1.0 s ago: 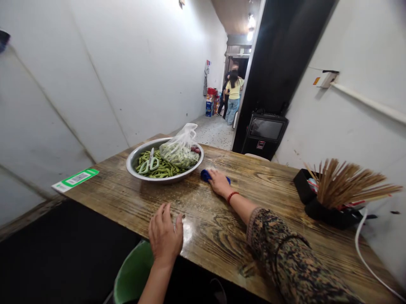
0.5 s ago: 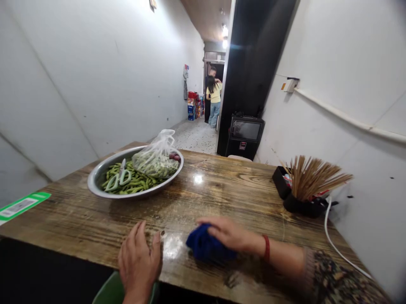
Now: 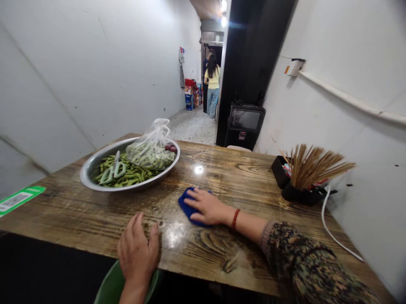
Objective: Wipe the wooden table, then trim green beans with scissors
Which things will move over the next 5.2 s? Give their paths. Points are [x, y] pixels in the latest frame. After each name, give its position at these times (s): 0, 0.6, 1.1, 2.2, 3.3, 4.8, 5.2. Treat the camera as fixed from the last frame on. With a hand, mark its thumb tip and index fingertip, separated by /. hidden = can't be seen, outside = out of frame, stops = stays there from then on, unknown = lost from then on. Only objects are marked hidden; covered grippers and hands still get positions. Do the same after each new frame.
blue cloth: [189, 204] [250, 172] [183, 260] [221, 167] [129, 231] [185, 212] [224, 171]
left hand: [154, 224]/[141, 213] [158, 221]/[144, 210] [156, 223]/[144, 210] [151, 226]/[142, 213] [123, 237]/[127, 218] [156, 227]/[152, 212] [160, 225]/[154, 210]
right hand: [190, 225]/[184, 206] [249, 174]/[250, 166] [195, 270]/[179, 266] [219, 174]/[218, 167] [174, 214]/[169, 204] [162, 281]/[152, 244] [220, 166]/[219, 161]

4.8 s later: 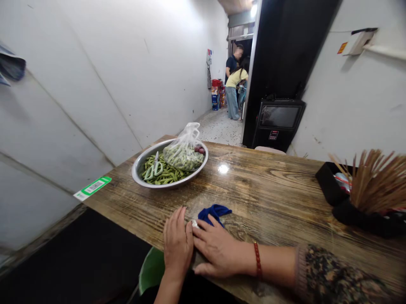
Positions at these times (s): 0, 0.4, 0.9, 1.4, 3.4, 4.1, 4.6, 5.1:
blue cloth: [213, 214] [253, 174] [228, 224] [268, 183] [245, 182] [227, 229] [221, 230] [245, 233]
left hand: [187, 224]/[184, 209] [191, 223]/[186, 208] [202, 222]/[193, 200] [212, 227]/[205, 204] unknown
right hand: [193, 279]/[184, 240] [249, 167]/[248, 162] [235, 249]/[226, 232] [259, 207]/[257, 190] [249, 195]/[242, 181] [230, 227]/[216, 220] [250, 188]/[239, 172] [241, 195]/[235, 187]

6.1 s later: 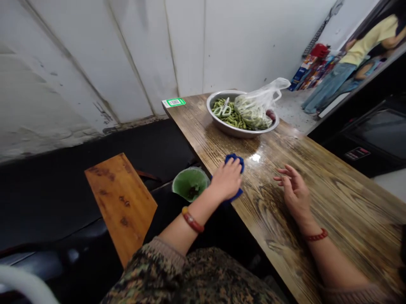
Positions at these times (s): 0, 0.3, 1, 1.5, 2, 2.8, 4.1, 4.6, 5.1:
blue cloth: [234, 165] [207, 150] [182, 132] [218, 160] [249, 154] [211, 134] [259, 185] [251, 144] [258, 174]
left hand: [242, 178]/[243, 165] [219, 160]/[216, 151] [191, 140]/[189, 132] [214, 156]/[221, 150] [208, 141]/[211, 135] [214, 145]/[210, 133] [225, 152]/[220, 140] [225, 151]/[221, 139] [231, 140]/[227, 136]
right hand: [285, 178]/[287, 165] [279, 182]/[282, 168] [272, 178]/[273, 166] [245, 175]/[243, 158] [256, 153]/[253, 133] [207, 148]/[206, 139] [261, 198]/[256, 178] [246, 156]/[249, 143] [258, 184]/[254, 169]

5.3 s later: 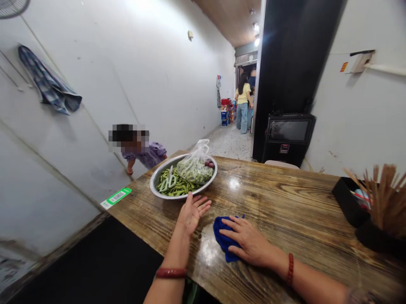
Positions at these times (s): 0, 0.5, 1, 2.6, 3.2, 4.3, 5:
blue cloth: [225, 236] [227, 232] [226, 226] [280, 173] [306, 202] [133, 221] [165, 296]
metal bowl of green beans: [184, 177] [180, 168] [175, 167] stops
left hand: [192, 193]/[199, 196] [183, 179]/[191, 176] [190, 225]/[188, 217] [186, 224]/[178, 214] [191, 227]/[186, 218] [179, 250]/[165, 233] [146, 282]/[140, 265]
right hand: [228, 252]/[220, 233] [229, 251]/[220, 231] [231, 235]/[222, 218] [276, 178]/[278, 172] [299, 210]/[301, 200] [134, 231]/[131, 221] [168, 277]/[162, 277]

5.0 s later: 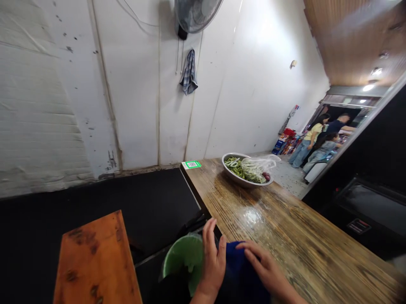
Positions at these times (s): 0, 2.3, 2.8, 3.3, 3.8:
blue cloth: [237, 262] [316, 233] [254, 204] [299, 260] [287, 249]
right hand: [244, 250]/[235, 246] [311, 238]/[306, 217] [243, 218]/[245, 202] [304, 302]/[296, 263] [283, 290]/[283, 253]

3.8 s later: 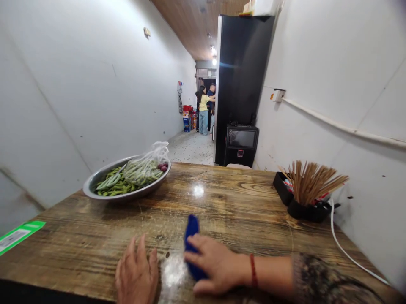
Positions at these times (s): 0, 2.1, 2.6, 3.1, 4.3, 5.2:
blue cloth: [192, 241] [328, 229] [316, 224] [323, 240] [225, 180] [180, 199]
right hand: [197, 291]/[189, 251] [333, 246]/[328, 231] [305, 239]/[305, 222] [330, 270]/[319, 247] [217, 191]/[217, 184] [177, 217]/[176, 207]

